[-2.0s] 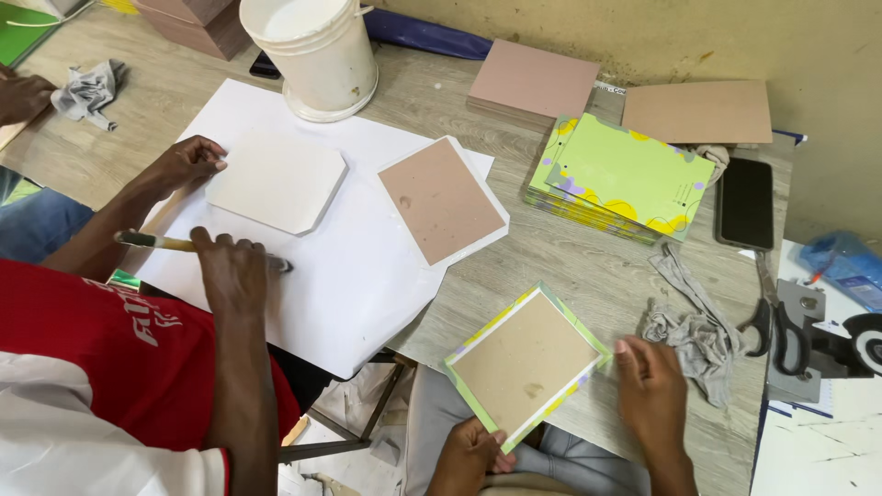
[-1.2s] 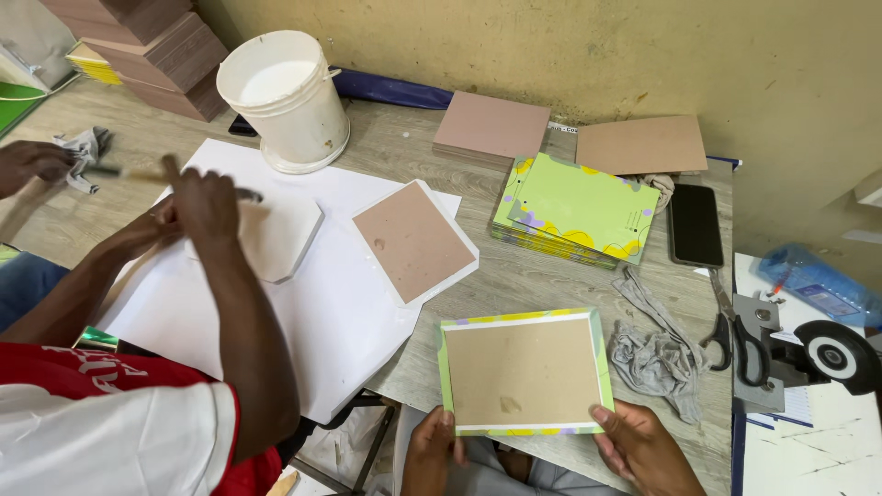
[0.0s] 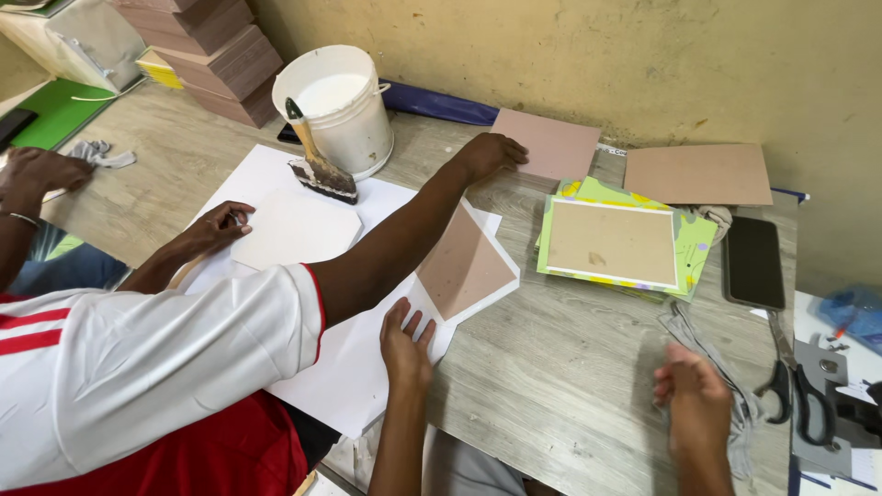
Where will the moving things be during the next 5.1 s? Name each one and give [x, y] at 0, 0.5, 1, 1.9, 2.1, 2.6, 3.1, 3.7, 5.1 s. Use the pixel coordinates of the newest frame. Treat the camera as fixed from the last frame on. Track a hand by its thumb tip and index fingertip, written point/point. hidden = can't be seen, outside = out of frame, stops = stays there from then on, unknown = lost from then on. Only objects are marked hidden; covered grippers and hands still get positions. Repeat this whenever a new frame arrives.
cardboard panel with green patterned cover: [463, 263] [482, 250] [529, 398] [561, 404] [559, 389] [551, 408] [547, 402] [543, 403] [550, 398]
crumpled grey rag: [730, 393] [730, 393] [730, 393] [730, 393] [730, 393] [730, 393] [658, 371] [636, 361] [655, 376]
left hand: [395, 311]/[403, 300] [462, 272]/[454, 253] [494, 434]/[488, 398] [524, 353]/[527, 321] [521, 340]/[525, 310] [558, 392]/[573, 362] [555, 395]/[567, 357] [556, 394]/[562, 368] [532, 378]/[531, 369]
right hand: [672, 354]/[662, 353] [638, 408]/[623, 404] [570, 405]/[553, 375] [597, 369]/[592, 363] [597, 356]/[603, 342] [629, 405]/[646, 372] [628, 404]/[612, 413] [594, 383]/[571, 383] [638, 420]/[630, 428]

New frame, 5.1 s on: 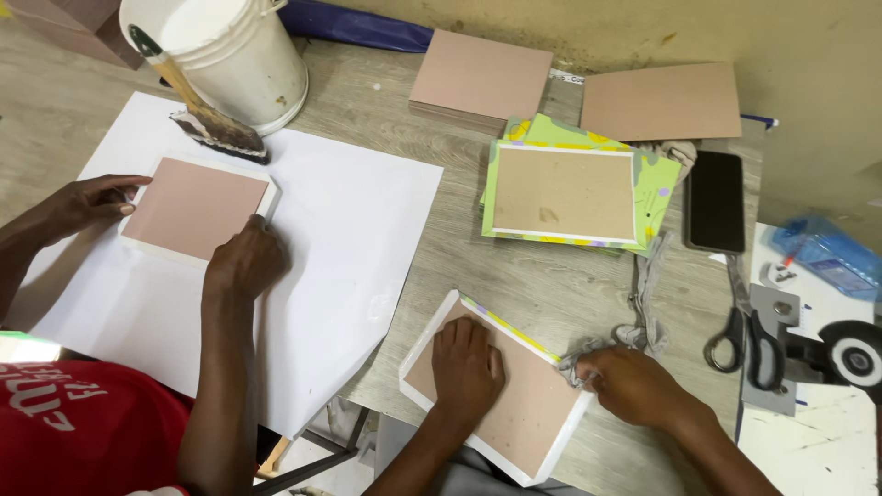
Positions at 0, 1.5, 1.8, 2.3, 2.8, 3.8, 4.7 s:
cardboard panel with green patterned cover: [499, 387] [498, 386] [521, 415] [514, 353] [511, 344] [506, 394] [507, 398]
crumpled grey rag: [613, 346] [699, 402] [699, 402] [699, 402] [699, 402] [624, 345] [605, 353]
left hand: [486, 350]/[483, 341] [443, 418]/[446, 378] [445, 395]/[480, 372] [465, 300]/[479, 280] [523, 348]/[546, 299] [517, 383]/[537, 353] [513, 387]/[522, 330]
right hand: [595, 383]/[587, 391] [531, 430]/[531, 420] [519, 397]/[528, 356] [562, 350]/[572, 308] [551, 348]/[569, 311] [571, 362]/[568, 368] [551, 355]/[536, 342]

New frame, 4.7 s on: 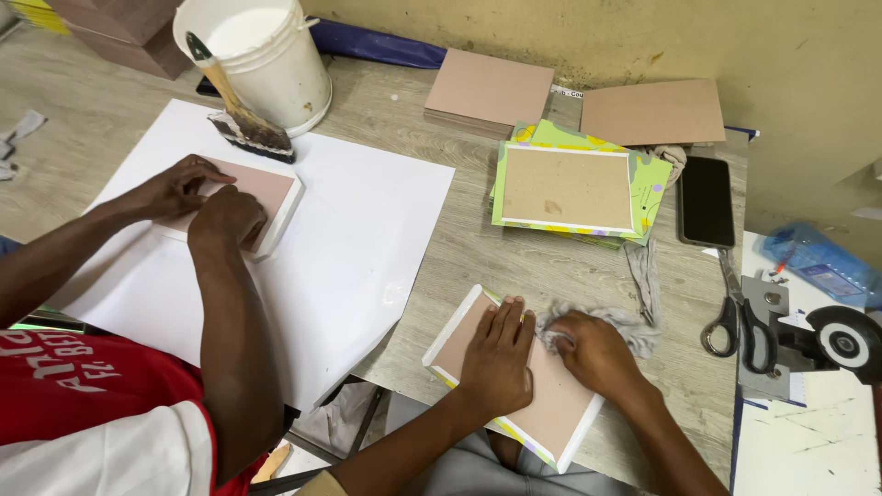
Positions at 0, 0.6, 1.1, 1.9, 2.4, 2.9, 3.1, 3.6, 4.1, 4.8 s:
cardboard panel with green patterned cover: [518, 379] [521, 371] [519, 374] [516, 380] [558, 423] [595, 451] [597, 452] [587, 457] [584, 441] [526, 435]
crumpled grey rag: [611, 322] [569, 259] [636, 314] [703, 352] stops
left hand: [524, 368]/[532, 314] [525, 356]/[512, 325] [519, 344]/[507, 327] [493, 336]/[471, 299] [497, 332]/[504, 334] [534, 375]/[538, 366] [540, 373]/[539, 379] [547, 400]/[527, 392] [512, 393]/[539, 371] [517, 393]/[524, 384]
right hand: [559, 341]/[544, 330] [518, 295]/[513, 303] [608, 364]/[592, 368] [505, 286]/[494, 294] [506, 334]/[494, 338] [540, 368]/[524, 373] [541, 378]/[525, 384] [547, 397]/[534, 406] [591, 366]/[584, 379] [526, 405]/[519, 377]

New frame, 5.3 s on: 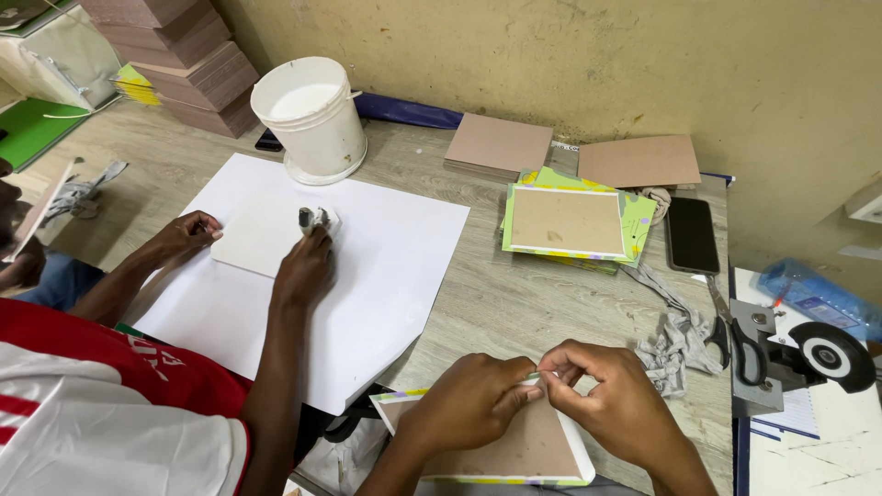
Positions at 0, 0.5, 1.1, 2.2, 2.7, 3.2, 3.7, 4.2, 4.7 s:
cardboard panel with green patterned cover: [503, 441] [478, 441] [504, 422] [525, 379] [519, 331] [494, 392] stops
crumpled grey rag: [675, 347] [675, 347] [675, 347] [675, 347] [675, 347] [675, 347] [671, 326] [559, 295] [544, 285]
left hand: [535, 392]/[527, 391] [524, 368]/[508, 387] [527, 353]/[499, 374] [499, 313]/[494, 315] [515, 322]/[502, 293] [497, 327]/[502, 306] [523, 357]/[540, 337] [510, 363]/[520, 354] [508, 363]/[522, 349]
right hand: [545, 380]/[544, 386] [537, 380]/[529, 365] [530, 355]/[534, 367] [569, 321]/[561, 325] unknown

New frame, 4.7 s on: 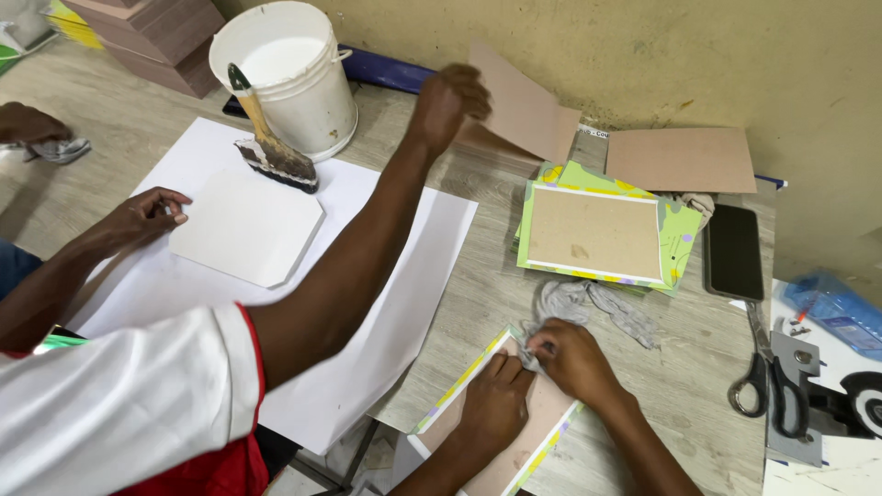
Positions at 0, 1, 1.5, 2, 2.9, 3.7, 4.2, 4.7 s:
cardboard panel with green patterned cover: [496, 420] [511, 414] [547, 413] [607, 426] [510, 458] [544, 435] [546, 449] [529, 459]
crumpled grey rag: [562, 309] [665, 359] stops
left hand: [513, 389]/[530, 376] [527, 367]/[508, 328] [521, 318]/[492, 364] [528, 342]/[540, 366] [471, 432]/[460, 392] [358, 440]/[361, 465] [195, 217]/[214, 193] [546, 418]/[542, 413]
right hand: [536, 353]/[530, 358] [575, 382]/[564, 395] [623, 376]/[610, 371] [669, 417]/[632, 396] [533, 425]/[535, 429] [611, 398]/[606, 401] [619, 400]/[602, 399] [552, 408]/[546, 415]

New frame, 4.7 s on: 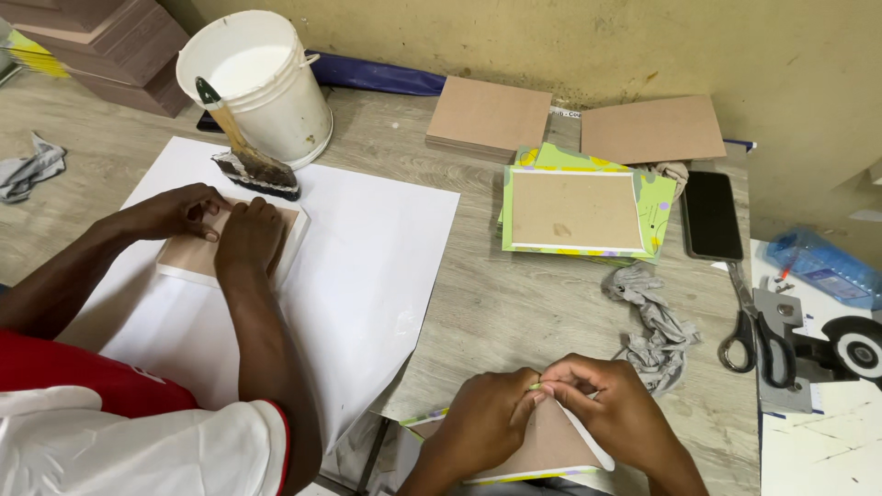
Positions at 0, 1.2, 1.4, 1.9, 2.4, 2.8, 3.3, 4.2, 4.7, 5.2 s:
cardboard panel with green patterned cover: [531, 438] [524, 463] [531, 447] [514, 400] [550, 438] [565, 459] [583, 463] [586, 461] [567, 467] [565, 465]
left hand: [543, 397]/[540, 393] [537, 383]/[525, 407] [522, 389]/[522, 404] [456, 319]/[445, 361] [512, 360]/[523, 365] [540, 387]/[540, 399] [537, 399]/[539, 404] [526, 387]/[530, 401] [535, 390]/[540, 403] [530, 393]/[530, 381]
right hand: [547, 386]/[542, 394] [550, 388]/[551, 395] [544, 385]/[545, 388] [573, 386]/[559, 398] [561, 378]/[558, 390] [549, 396]/[538, 392] [551, 394]/[546, 402] [543, 397]/[545, 407] [537, 395]/[557, 418] [542, 394]/[537, 406]

